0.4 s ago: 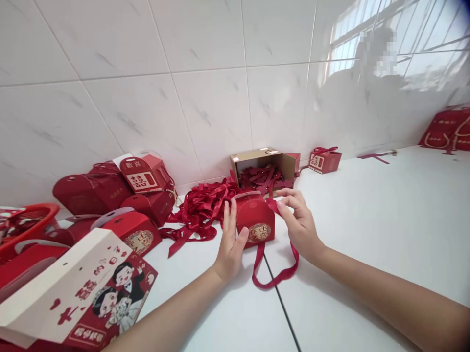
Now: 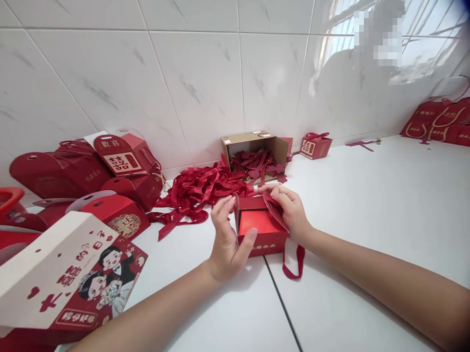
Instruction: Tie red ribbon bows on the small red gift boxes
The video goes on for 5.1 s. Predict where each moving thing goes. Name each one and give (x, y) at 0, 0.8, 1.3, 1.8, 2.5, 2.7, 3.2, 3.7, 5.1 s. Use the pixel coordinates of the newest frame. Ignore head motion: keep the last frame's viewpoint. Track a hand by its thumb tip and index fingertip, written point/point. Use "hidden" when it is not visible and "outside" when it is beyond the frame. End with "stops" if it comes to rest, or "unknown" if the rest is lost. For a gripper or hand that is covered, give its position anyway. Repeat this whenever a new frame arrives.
small red gift box with gold emblem: (261, 228) (252, 225) (261, 233) (261, 233) (258, 230) (259, 230) (258, 231) (257, 234) (255, 236)
red satin ribbon: (295, 269) (292, 265) (296, 274) (296, 274) (291, 276) (291, 277) (290, 273) (290, 271) (305, 286)
left hand: (252, 230)/(235, 198) (237, 224)/(254, 209) (246, 233)/(264, 215) (255, 241)/(248, 208) (247, 228)/(231, 197) (247, 228)/(229, 197) (248, 227)/(235, 196) (247, 226)/(247, 198) (252, 231)/(248, 199)
right hand: (271, 192)/(272, 204) (269, 195)/(279, 210) (261, 202)/(273, 217) (259, 201)/(257, 209) (264, 199)/(263, 209) (262, 200)/(261, 210) (257, 204)/(258, 214) (259, 206)/(266, 215) (256, 203)/(257, 212)

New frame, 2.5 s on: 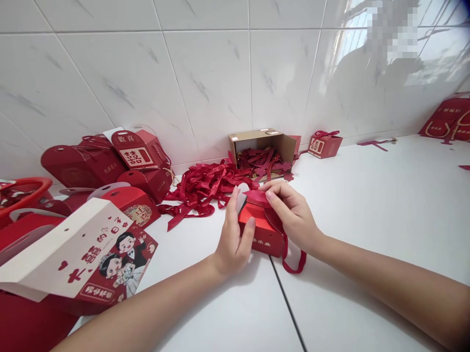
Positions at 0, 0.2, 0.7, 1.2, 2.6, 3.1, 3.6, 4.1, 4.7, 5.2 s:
small red gift box with gold emblem: (263, 226) (262, 226) (262, 226) (264, 225) (274, 238) (293, 279) outside outside (241, 320) outside
red satin ribbon: (294, 267) (293, 268) (293, 265) (292, 263) (307, 278) (337, 329) outside outside (257, 271) (277, 302)
left hand: (252, 220)/(237, 189) (252, 221)/(235, 189) (252, 220)/(241, 189) (251, 219)/(252, 191) (256, 223)/(254, 191) (263, 254)/(257, 217) (238, 303)/(222, 245) (231, 293)/(240, 273) (175, 252)/(165, 261) (227, 274)/(213, 286)
right hand: (269, 192)/(268, 202) (267, 193)/(266, 203) (262, 198)/(263, 207) (264, 200)/(271, 208) (261, 196)/(262, 206) (262, 227)/(267, 232) (261, 273)/(260, 271) (244, 282)/(251, 277) (360, 319)/(344, 292) (300, 319)/(299, 314)

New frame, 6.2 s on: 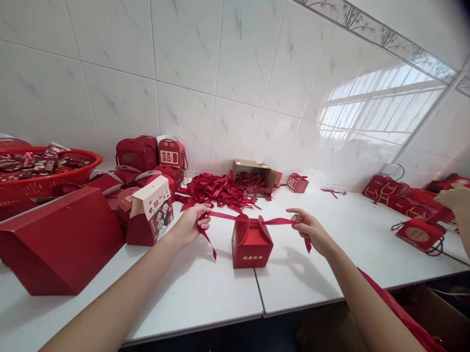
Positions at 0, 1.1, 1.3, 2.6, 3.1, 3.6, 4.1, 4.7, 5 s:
small red gift box with gold emblem: (252, 243) (253, 245) (253, 243) (247, 241) (249, 228) (234, 225) (239, 227) stops
red satin ribbon: (253, 220) (253, 231) (264, 229) (267, 209) (261, 187) (257, 181) (247, 162) (244, 170) (243, 173)
left hand: (213, 211)/(210, 208) (230, 236)/(221, 231) (225, 229)/(219, 229) (222, 169)/(226, 179) (233, 154)/(230, 155) (217, 135)/(219, 139) (246, 162)/(237, 160) (239, 160)/(239, 158) (241, 158)/(240, 159)
right hand: (292, 223)/(290, 214) (295, 245)/(295, 249) (289, 251)/(292, 253) (293, 183)/(284, 186) (263, 160)/(257, 165) (274, 150)/(266, 152) (252, 164)/(247, 163) (259, 169)/(249, 168) (257, 172)/(246, 173)

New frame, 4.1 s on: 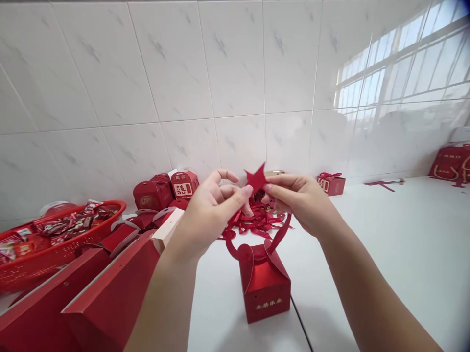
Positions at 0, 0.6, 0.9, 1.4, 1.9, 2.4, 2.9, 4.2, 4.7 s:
small red gift box with gold emblem: (264, 284) (264, 284) (264, 284) (264, 284) (264, 284) (264, 284) (264, 284) (265, 273) (262, 260)
red satin ribbon: (256, 184) (254, 198) (253, 201) (250, 203) (259, 220) (262, 246) (263, 248) (263, 245) (258, 233)
left hand: (253, 187)/(242, 185) (245, 184)/(245, 181) (247, 181)/(246, 182) (251, 177)/(254, 185) (212, 209)/(222, 200) (233, 248)/(237, 243) (250, 259)/(251, 256) (240, 258)/(235, 256) (242, 222)/(240, 227)
right hand: (265, 185)/(258, 184) (275, 191)/(260, 192) (275, 195)/(258, 199) (270, 196)/(259, 206) (297, 212)/(316, 221) (295, 238)/(285, 237) (276, 257)/(285, 252) (286, 248)/(294, 238) (291, 227)/(287, 228)

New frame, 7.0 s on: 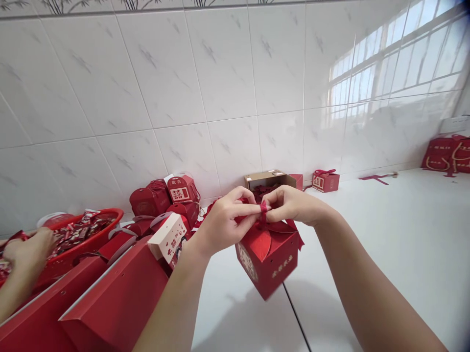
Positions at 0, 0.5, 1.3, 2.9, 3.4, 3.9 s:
small red gift box with gold emblem: (268, 256) (251, 246) (262, 235) (259, 237) (357, 198) (418, 207)
red satin ribbon: (264, 210) (257, 209) (246, 203) (250, 205) (374, 178) (385, 196)
cream and red gift box with wedding couple: (169, 242) (169, 242) (169, 242) (169, 242) (178, 251) (186, 254)
left hand: (254, 212)/(267, 214) (253, 215)/(257, 218) (235, 189)/(239, 210) (228, 192)/(226, 207) (188, 207)/(182, 208) (190, 229)/(194, 213)
right hand: (267, 220)/(272, 221) (263, 216)/(264, 220) (276, 190)/(280, 195) (272, 197)/(265, 191) (330, 173)/(342, 162) (305, 173)/(303, 166)

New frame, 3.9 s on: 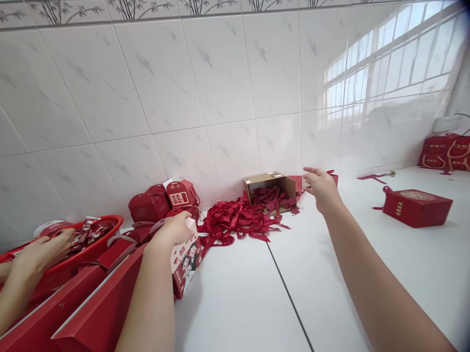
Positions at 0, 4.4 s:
left hand: (191, 235)/(194, 218) (233, 274)/(249, 280)
right hand: (304, 176)/(302, 169) (290, 243)/(298, 243)

